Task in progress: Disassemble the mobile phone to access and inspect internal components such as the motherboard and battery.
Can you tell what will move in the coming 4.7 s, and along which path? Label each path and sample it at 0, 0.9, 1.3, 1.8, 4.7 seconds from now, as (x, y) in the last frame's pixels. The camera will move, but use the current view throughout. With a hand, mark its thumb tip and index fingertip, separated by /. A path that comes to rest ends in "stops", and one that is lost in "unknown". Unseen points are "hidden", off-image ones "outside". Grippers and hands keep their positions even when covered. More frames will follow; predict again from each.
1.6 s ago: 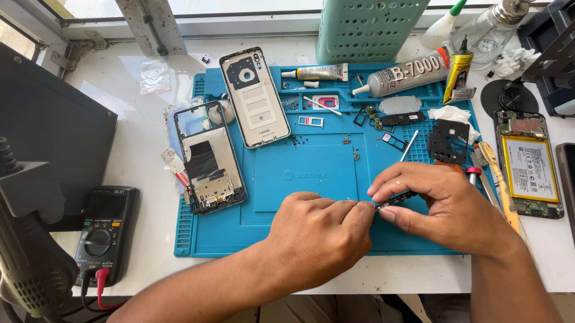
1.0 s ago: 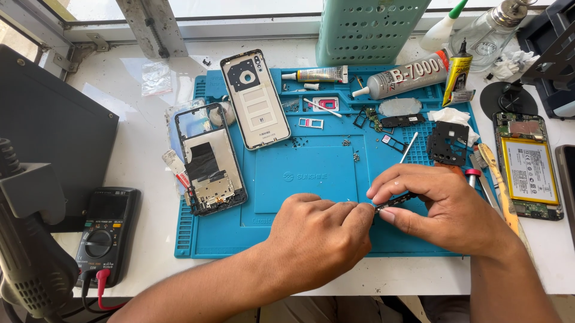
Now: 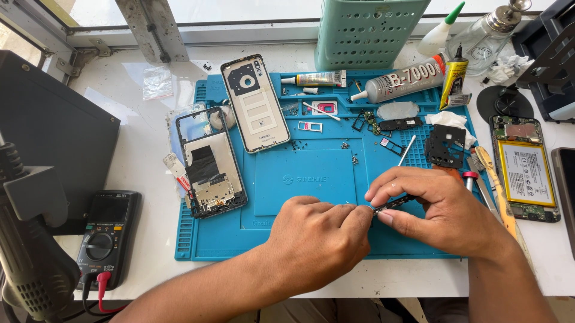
left hand: (357, 217)/(352, 229) (357, 216)/(351, 230) (359, 212)/(355, 224) (354, 212)/(352, 218) (361, 227)/(358, 217)
right hand: (380, 215)/(374, 210) (384, 216)/(376, 205) (513, 256)/(506, 242) outside outside

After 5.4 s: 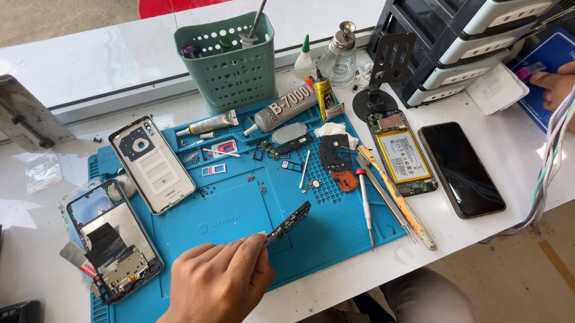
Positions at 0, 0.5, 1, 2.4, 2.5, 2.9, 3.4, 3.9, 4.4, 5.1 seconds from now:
black phone body: (287, 223) (289, 229) (293, 235) (292, 236) (292, 237) (291, 241) (298, 234) (297, 237) stops
left hand: (269, 250)/(266, 243) (264, 250)/(266, 252) (266, 255)/(265, 269) (278, 255)/(270, 245) (280, 256)/(272, 230) (286, 264)/(277, 229) (295, 271)/(287, 258) (293, 272)/(288, 259) (290, 272)/(286, 255) (283, 271)/(282, 267)

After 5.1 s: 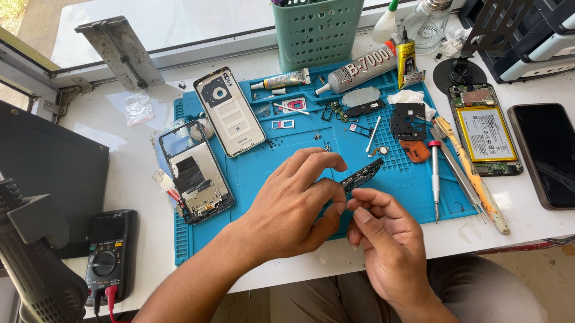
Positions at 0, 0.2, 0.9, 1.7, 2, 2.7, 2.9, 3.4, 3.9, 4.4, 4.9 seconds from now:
left hand: (340, 204)/(339, 201) (340, 206)/(340, 201) (337, 214)/(343, 198) (341, 212)/(337, 208) (339, 210)/(336, 209) (334, 208)/(330, 212) (330, 208)/(331, 213) (328, 212)/(328, 219) (336, 217)/(330, 220) stops
right hand: (361, 213)/(354, 193) (356, 217)/(354, 195) (353, 214)/(360, 199) (347, 216)/(357, 200) (349, 217)/(363, 207) (345, 219)/(370, 221) (345, 222)/(368, 223) (339, 225)/(360, 228) (346, 222)/(375, 219) (348, 221)/(377, 214) (347, 223)/(370, 218)

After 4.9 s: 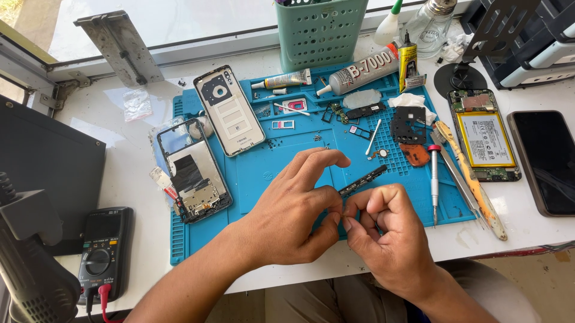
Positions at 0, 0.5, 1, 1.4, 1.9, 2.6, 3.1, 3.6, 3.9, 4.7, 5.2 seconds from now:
small clear plastic piece: hidden hidden (351, 216) (369, 220) hidden hidden hidden hidden hidden hidden hidden
left hand: (336, 217)/(331, 219) (336, 217)/(330, 220) (333, 215)/(329, 218) (330, 219)/(334, 218) (324, 217)/(332, 212) (319, 217)/(330, 213) (320, 219)/(329, 212) (319, 220)/(332, 212) (316, 220)/(330, 213) (318, 221)/(331, 211) (328, 219)/(337, 194)
right hand: (348, 222)/(372, 217) (348, 223)/(369, 216) (357, 227)/(378, 216) (381, 220)/(376, 196) (415, 281)/(442, 283) (405, 271)/(436, 273) (407, 271)/(433, 268) (402, 256)/(397, 242) (353, 221)/(347, 200) (352, 208)/(351, 216) (387, 186)/(380, 187)

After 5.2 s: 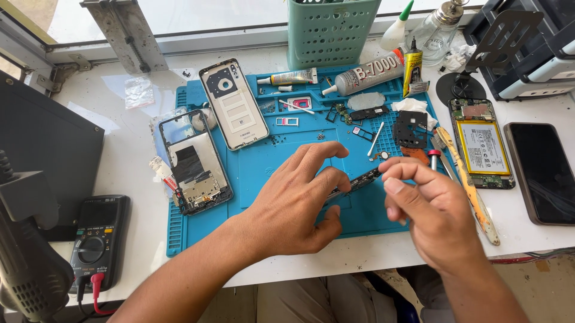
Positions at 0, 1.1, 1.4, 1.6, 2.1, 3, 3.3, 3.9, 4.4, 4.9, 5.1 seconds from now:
black phone body: (358, 182) (355, 186) (357, 184) (354, 185) (352, 189) (349, 188) (348, 188) (349, 190) (355, 192) stops
left hand: (334, 211)/(344, 187) (331, 196)/(335, 187) (338, 198)/(334, 192) (336, 196)/(336, 192) (349, 203)/(333, 195) (332, 198)/(329, 201) (334, 203)/(329, 204) (339, 208)/(334, 194) (328, 196)/(338, 195) (335, 192)/(337, 202) (337, 192)/(335, 206)
right hand: (391, 183)/(384, 184) (415, 188)/(378, 182) (410, 187)/(369, 187) (398, 193)/(366, 190) (370, 193)/(363, 201) (367, 204)/(356, 186) (362, 207)/(353, 192) (363, 194)/(363, 197) (368, 184)/(370, 207) stops

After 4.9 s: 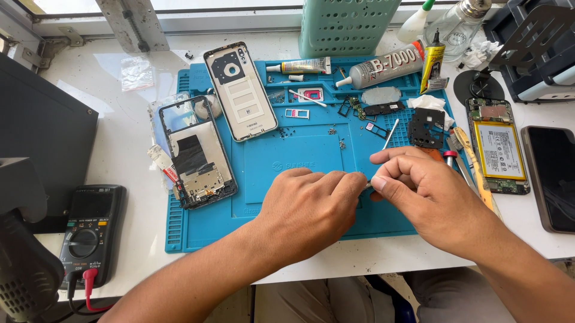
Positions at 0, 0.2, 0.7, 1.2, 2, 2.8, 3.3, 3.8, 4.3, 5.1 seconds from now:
black phone body: (368, 185) (367, 185) (369, 184) (368, 184) hidden (369, 181) (372, 182) (373, 182) (372, 183) (385, 176)
left hand: (345, 186)/(347, 196) (347, 186)/(344, 201) (350, 188)/(348, 202) (349, 188)/(352, 199) (354, 193)/(361, 187) (359, 194)/(359, 190) (358, 194)/(360, 189) (354, 191)/(355, 190) (356, 191)/(356, 192) (351, 189)/(350, 199)
right hand: (378, 177)/(379, 200) (378, 178)/(378, 199) (377, 178)/(380, 199) (376, 179)/(383, 197) (376, 180)/(382, 192) (378, 179)/(383, 197) (385, 173)/(380, 194) (387, 175)/(384, 191) (384, 179)/(387, 195) (388, 184)/(394, 163)

